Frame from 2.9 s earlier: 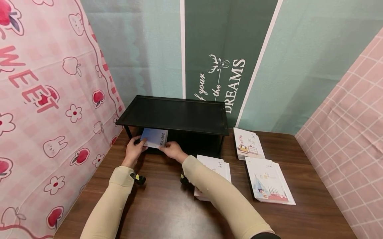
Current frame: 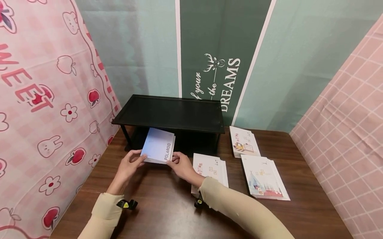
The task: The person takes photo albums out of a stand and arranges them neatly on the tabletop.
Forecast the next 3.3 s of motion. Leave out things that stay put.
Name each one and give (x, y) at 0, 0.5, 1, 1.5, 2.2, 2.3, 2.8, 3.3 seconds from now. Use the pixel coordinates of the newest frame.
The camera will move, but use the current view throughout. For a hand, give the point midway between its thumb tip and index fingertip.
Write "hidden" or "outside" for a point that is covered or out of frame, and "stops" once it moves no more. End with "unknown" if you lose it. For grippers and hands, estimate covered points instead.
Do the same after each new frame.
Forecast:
stack of blue Polaroid photo albums: (158, 146) (159, 151) (159, 158) (158, 163) (156, 167) stops
left hand: (146, 155) (147, 160) (146, 167) (145, 173) (144, 177) stops
right hand: (172, 160) (173, 167) (172, 174) (171, 180) (170, 183) stops

